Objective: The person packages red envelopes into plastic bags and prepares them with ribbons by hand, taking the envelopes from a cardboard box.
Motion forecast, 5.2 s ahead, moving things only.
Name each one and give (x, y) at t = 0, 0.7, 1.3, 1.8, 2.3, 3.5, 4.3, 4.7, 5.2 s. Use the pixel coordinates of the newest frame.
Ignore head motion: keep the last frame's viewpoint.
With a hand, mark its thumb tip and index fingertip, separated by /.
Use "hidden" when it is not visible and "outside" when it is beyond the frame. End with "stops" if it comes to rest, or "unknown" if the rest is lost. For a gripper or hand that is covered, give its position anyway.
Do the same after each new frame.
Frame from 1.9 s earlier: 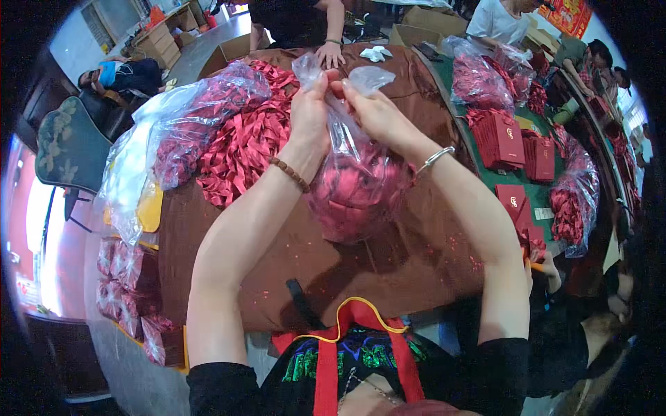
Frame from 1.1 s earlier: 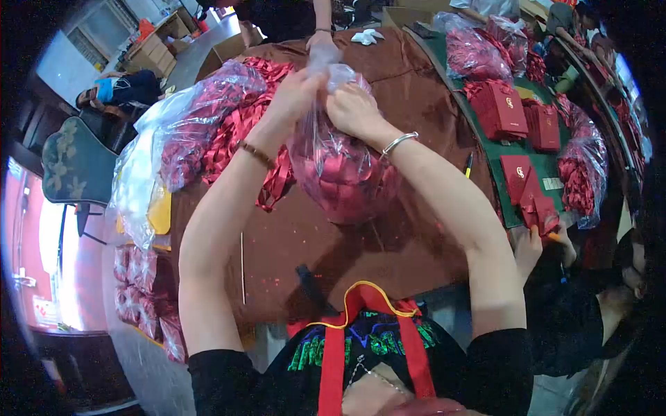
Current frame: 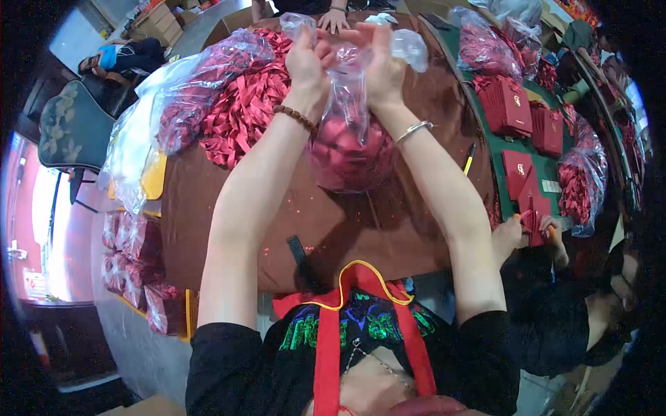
clear plastic bag of red envelopes with ribbons: (351, 130) (339, 134) (332, 163) (333, 154) (332, 155) (318, 141) (307, 149) (313, 149) (321, 142)
left hand: (303, 23)/(318, 32) (269, 12)/(290, 23) (281, 47)/(296, 48) (320, 50)/(322, 47) (298, 40)/(308, 45) (310, 56)/(322, 55) (323, 71)/(324, 44) (311, 105)/(304, 59) (309, 97)/(312, 72)
right hand: (385, 28)/(357, 27) (373, 16)/(354, 34) (316, 50)/(310, 77) (312, 64)/(296, 59) (317, 74)/(303, 73) (307, 74)/(299, 81) (313, 66)/(307, 67) (304, 74)/(297, 69) (307, 85)/(306, 84)

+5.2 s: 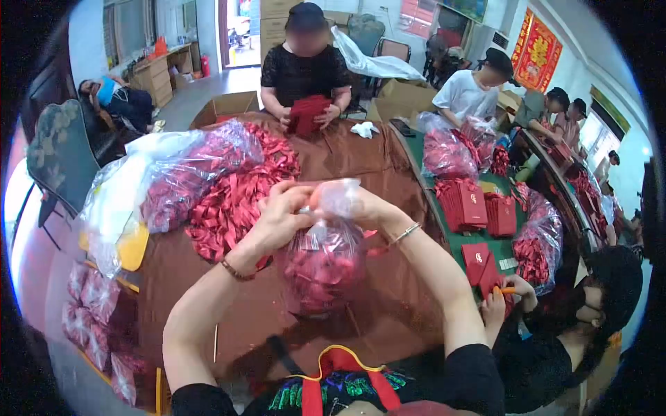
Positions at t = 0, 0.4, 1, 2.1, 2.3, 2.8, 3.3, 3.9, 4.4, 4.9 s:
clear plastic bag of red envelopes with ribbons: (324, 260) (321, 263) (311, 261) (308, 261) (307, 273) (310, 264) (323, 269) (327, 275) (326, 275) (319, 293)
left hand: (314, 220)/(316, 197) (310, 223)/(316, 201) (320, 186)/(323, 189) (324, 183)/(335, 169) (319, 215)/(331, 202) (270, 230)/(277, 229) (296, 249)/(291, 245) (314, 237)/(318, 227) (294, 259)/(288, 253) (297, 216)/(292, 246)
right hand: (318, 213)/(315, 210) (320, 213)/(316, 204) (327, 218)/(322, 210) (345, 199)/(332, 205) (337, 246)/(340, 233) (366, 249)/(359, 260) (374, 242)/(370, 262) (376, 240)/(366, 258) (373, 241)/(364, 258) (362, 280)/(346, 280)

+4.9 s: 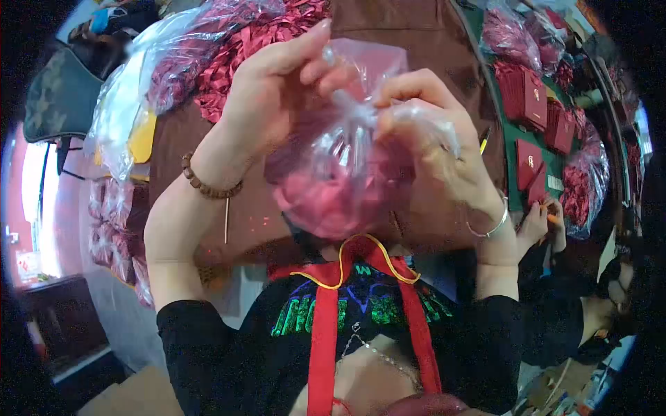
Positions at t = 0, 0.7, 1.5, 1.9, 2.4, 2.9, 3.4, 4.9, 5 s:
clear plastic bag of red envelopes with ribbons: (341, 151) (382, 159) (401, 125) (402, 131) (407, 130) (416, 99) (376, 132) (343, 141) (344, 146)
left hand: (309, 28)/(299, 73) (366, 189)/(320, 177) (367, 175)/(338, 162) (433, 175)/(391, 194) (396, 96)/(360, 150) (440, 169)/(382, 181) (337, 200)/(310, 192) (316, 162)/(301, 174) (318, 167)/(307, 176)
right hand: (420, 135)/(388, 136) (430, 248)/(444, 233) (475, 150)/(467, 188) (480, 161)/(475, 201) (459, 172)/(443, 197) (502, 192)/(462, 205) (438, 162)/(424, 184) (402, 195)/(381, 184) (404, 201)/(375, 181)

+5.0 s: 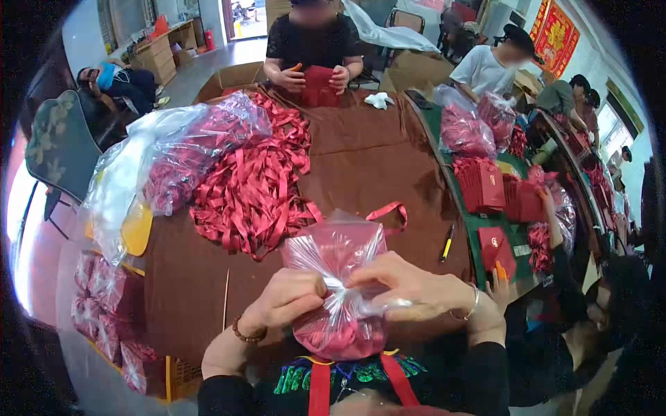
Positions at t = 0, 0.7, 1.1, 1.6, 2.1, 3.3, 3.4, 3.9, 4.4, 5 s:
clear plastic bag of red envelopes with ribbons: (336, 285) (351, 287) (352, 312) (350, 307) (350, 310) (352, 307) (350, 307) (353, 302) (362, 269) (332, 275)
left hand: (319, 301)/(308, 305) (323, 293)/(309, 293) (404, 308)/(413, 292) (343, 269)/(344, 259) (343, 298)/(349, 288) (355, 287)/(354, 274) (355, 284)/(353, 272) (327, 241)/(335, 234) (287, 225)/(310, 230) (288, 207)/(298, 203)
right hand: (380, 320)/(359, 308) (371, 290)/(359, 276) (359, 301)/(355, 288) (359, 291)/(370, 284) (365, 311)/(377, 302) (378, 280)/(383, 275) (379, 282)/(382, 276) (418, 309)/(426, 272) (407, 277)/(392, 270) (378, 241)/(389, 220)

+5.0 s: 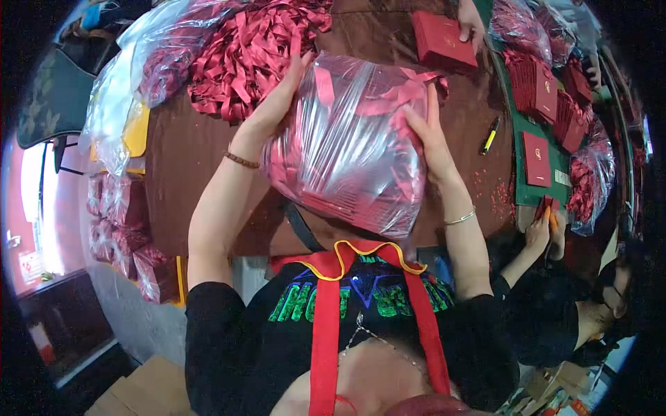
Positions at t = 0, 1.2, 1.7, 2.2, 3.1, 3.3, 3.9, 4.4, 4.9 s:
clear plastic bag of red envelopes with ribbons: (352, 144) (363, 134) (364, 139) (366, 138) (368, 144) (371, 145) (366, 142) (367, 129) (356, 113)
left hand: (292, 55)/(311, 56) (358, 71)/(349, 38) (333, 45)/(350, 53) (325, 59)/(322, 51) (304, 51)/(316, 48) (308, 76)/(318, 76) (288, 83)/(306, 84) (290, 109)/(333, 105) (267, 67)/(294, 70)
right hand: (416, 104)/(430, 86) (394, 78)/(398, 56) (418, 60)/(403, 56) (436, 80)/(433, 67) (461, 91)/(448, 72) (453, 123)/(440, 110) (456, 141)/(440, 126) (425, 149)/(396, 141) (444, 105)/(420, 93)

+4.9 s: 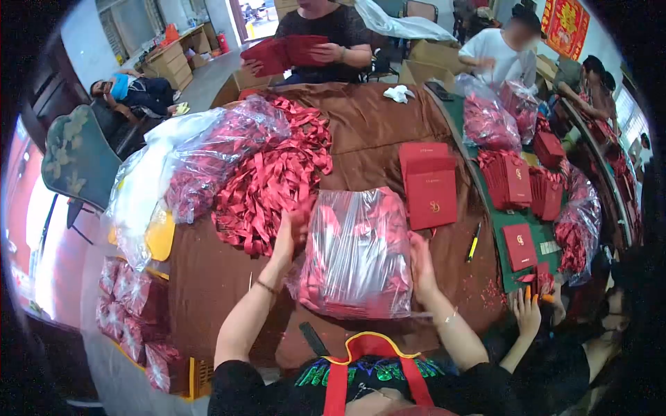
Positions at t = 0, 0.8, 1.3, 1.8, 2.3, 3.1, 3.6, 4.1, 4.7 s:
clear plastic bag of red envelopes with ribbons: (356, 253) (365, 260) (367, 266) (365, 266) (364, 268) (373, 268) stops
left hand: (284, 213)/(304, 213) (321, 218)/(320, 207) (316, 246)/(325, 228) (310, 225)/(328, 221) (325, 204)/(329, 202) (333, 195)/(338, 187) (322, 212)/(332, 213) (333, 209)/(337, 200) (322, 249)/(335, 258)
right hand: (423, 238)/(406, 229) (415, 218)/(410, 211) (416, 266)/(416, 246) (426, 239)/(414, 227) (423, 209)/(415, 198) (404, 196)/(391, 191) (414, 226)/(398, 229) (419, 221)/(399, 220) (417, 276)/(405, 274)

